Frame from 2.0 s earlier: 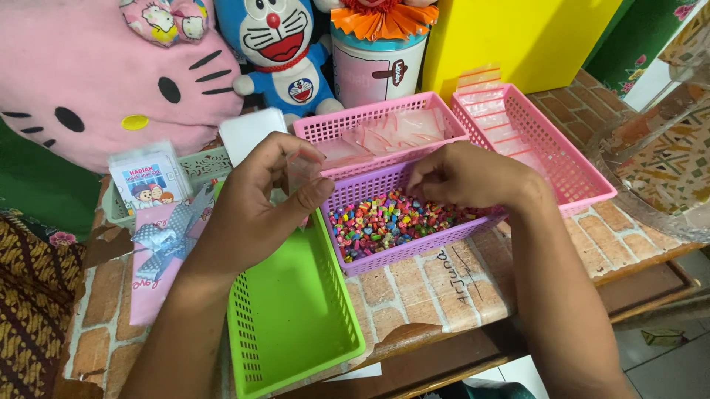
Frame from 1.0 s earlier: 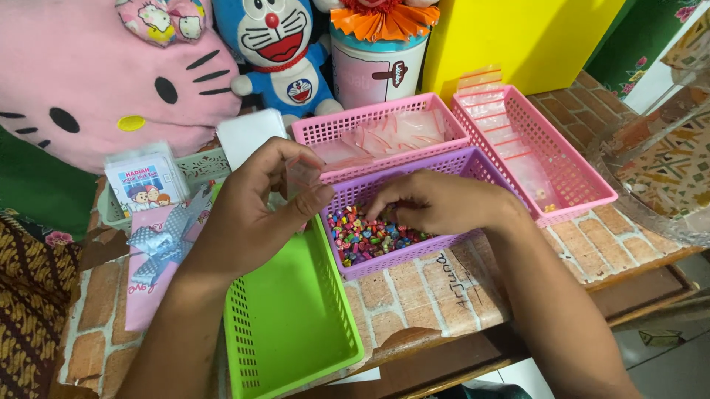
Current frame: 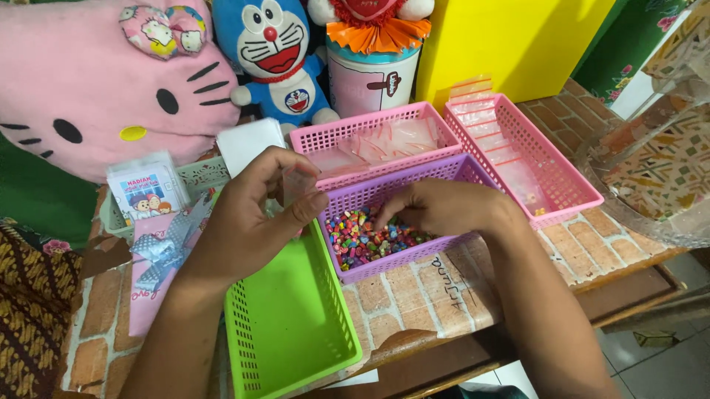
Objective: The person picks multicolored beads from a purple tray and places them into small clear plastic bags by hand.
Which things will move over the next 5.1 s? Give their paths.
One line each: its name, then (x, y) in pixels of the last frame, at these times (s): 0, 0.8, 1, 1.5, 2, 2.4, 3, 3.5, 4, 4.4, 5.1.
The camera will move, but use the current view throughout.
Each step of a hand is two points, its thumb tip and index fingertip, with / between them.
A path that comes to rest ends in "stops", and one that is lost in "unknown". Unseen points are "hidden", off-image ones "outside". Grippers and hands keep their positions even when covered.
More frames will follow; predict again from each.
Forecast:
small clear zip bag with green and pink beads: (297, 194) (302, 194) (301, 196) (306, 198) (303, 204) (282, 205) (289, 207) (292, 206) (291, 208) (337, 227) (351, 214)
small green bead: hidden hidden hidden hidden hidden hidden hidden (369, 225) (362, 221) (353, 212) hidden
left hand: (323, 200)/(313, 183) (327, 206)/(319, 189) (327, 204)/(317, 189) (333, 206)/(323, 192) (323, 200)/(324, 189) (264, 168)/(312, 177) (283, 187)/(329, 189) (286, 192)/(335, 188) (290, 189)/(332, 188) (349, 244)/(363, 234) (316, 221)/(309, 175)
right hand: (405, 220)/(376, 235) (392, 220)/(379, 244) (405, 208)/(392, 228) (386, 215)/(369, 227) (373, 226)/(369, 224) (366, 219)/(384, 220) (369, 204)/(375, 210) (378, 222)/(378, 223) (371, 220)/(371, 217) (365, 208)/(368, 211) (364, 202)/(361, 202)

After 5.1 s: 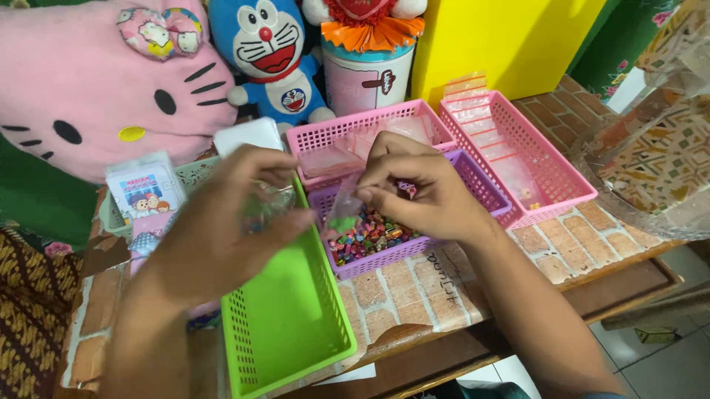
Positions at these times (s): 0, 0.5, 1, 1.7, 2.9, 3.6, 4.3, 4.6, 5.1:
small clear zip bag with green and pink beads: (346, 207) (360, 180) (363, 174) (364, 175) (355, 189) (339, 205) stops
left hand: (309, 212)/(305, 169) (209, 242)/(202, 240) (232, 189)/(228, 193) (226, 199)/(222, 208) (317, 183)/(304, 202) (319, 196)/(325, 195) (314, 188)/(320, 195) stops
right hand: (358, 195)/(356, 195) (374, 163)/(374, 165) (377, 158)/(377, 158) (377, 158)/(377, 159) (364, 176)/(364, 179) (347, 193)/(348, 181) (347, 183)/(347, 183) (345, 182)/(345, 181) (339, 184)/(339, 182)

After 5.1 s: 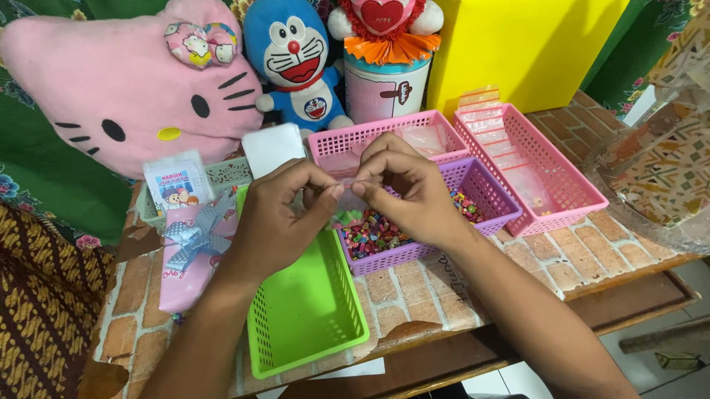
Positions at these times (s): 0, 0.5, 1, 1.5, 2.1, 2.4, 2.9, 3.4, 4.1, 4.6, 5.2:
small clear zip bag with green and pink beads: (349, 203) (347, 204) (343, 204) (341, 199) (340, 195) (329, 197) (256, 180) (242, 188) (241, 186) (234, 183) (223, 182)
left hand: (335, 188)/(335, 197) (332, 189)/(333, 196) (335, 190)/(335, 195) (323, 184)/(324, 190) (320, 181)/(316, 189) (312, 178)/(307, 186) (235, 169)/(235, 168) (216, 173)/(221, 174) (210, 171)/(214, 171) (202, 170)/(206, 168) (190, 168)/(194, 169)
right hand: (354, 186)/(354, 184) (349, 189)/(351, 188) (346, 187)/(347, 186) (350, 186)/(351, 182) (355, 174)/(353, 175) (345, 180)/(343, 175) (322, 200)/(316, 183) (297, 204)/(291, 187) (293, 194)/(290, 181) (293, 189)/(286, 172) (279, 174)/(286, 169)

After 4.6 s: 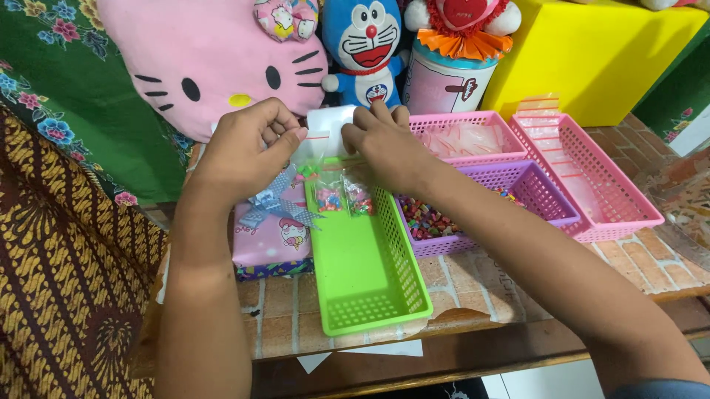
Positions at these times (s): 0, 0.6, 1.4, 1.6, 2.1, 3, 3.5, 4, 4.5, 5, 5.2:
small clear zip bag with green and pink beads: (319, 153) (311, 150) (319, 151) (319, 150) (326, 167) (349, 190) (337, 200) stops
left hand: (293, 136)/(296, 135) (285, 132)/(288, 134) (294, 133)/(300, 130) (292, 130)/(299, 127) (308, 149)/(319, 145) (337, 181)/(343, 181) (325, 177)/(326, 183) (334, 189)/(327, 159) (331, 190)/(323, 168) (328, 170)/(327, 169) (321, 171)/(329, 174)
right hand: (357, 169)/(356, 151) (348, 152)/(356, 149) (354, 178)/(356, 163) (358, 182)/(357, 167) (360, 174)/(361, 171) (365, 173)/(365, 165) (365, 169)/(365, 164) (365, 180)/(363, 164) (359, 181)/(357, 165) (355, 184)/(347, 170) (358, 182)/(351, 169)

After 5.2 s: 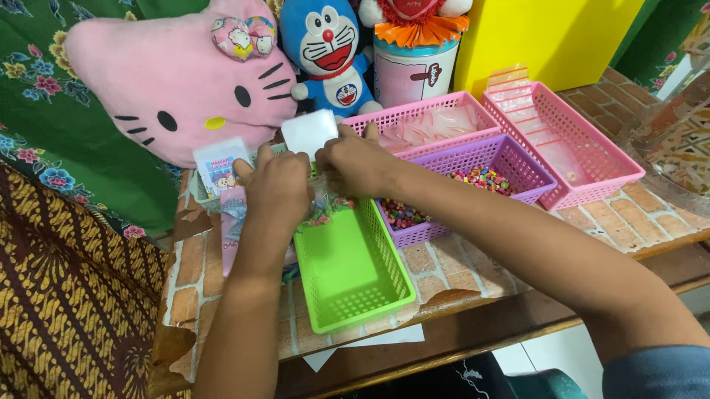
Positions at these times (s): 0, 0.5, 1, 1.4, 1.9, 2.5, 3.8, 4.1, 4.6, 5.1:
left hand: (298, 179)/(306, 180) (297, 173)/(301, 181) (297, 170)/(299, 174) (297, 167)/(296, 171) (296, 169)/(294, 167) (298, 176)/(294, 164) (383, 182)/(384, 176) (420, 153)/(418, 158) (448, 118)/(457, 104) (456, 120)/(451, 97)
right hand: (335, 184)/(327, 172) (337, 172)/(335, 170) (336, 172)/(333, 166) (337, 169)/(331, 163) (336, 164)/(330, 154) (339, 162)/(335, 148) (475, 118)/(476, 114) (480, 116)/(480, 116) (469, 108)/(468, 102) (479, 104)/(471, 105)

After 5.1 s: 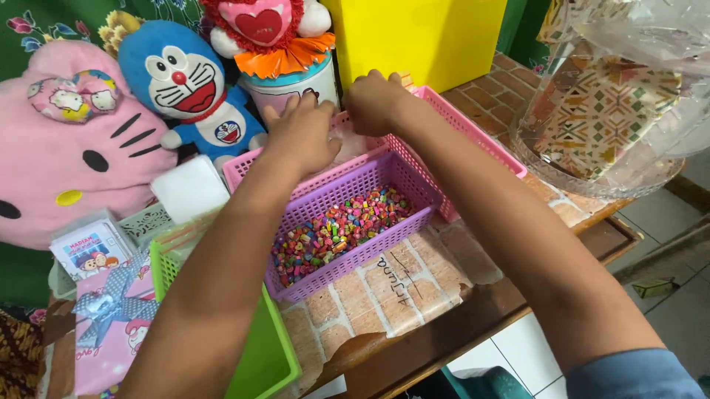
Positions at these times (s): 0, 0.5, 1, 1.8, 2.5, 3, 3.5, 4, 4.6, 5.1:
empty small clear zip bag: hidden (291, 163) (261, 189) (208, 226) (222, 235) (223, 246) (241, 242) hidden hidden hidden
left hand: (340, 140)/(332, 115) (310, 189)/(297, 127) (282, 206)/(268, 168) (246, 236)/(217, 203) (269, 251)/(235, 213) (268, 260)/(241, 221) (265, 253)/(243, 233) (268, 266)/(250, 246) (260, 259)/(241, 232) (250, 263)/(235, 249)
right hand: (366, 116)/(361, 117) (309, 161)/(309, 134) (280, 193)/(285, 155) (243, 237)/(230, 223) (249, 261)/(234, 248) (235, 281)/(233, 263) (239, 292)/(219, 265) (240, 334)/(234, 285) (230, 332)/(240, 280) (221, 327)/(229, 286)

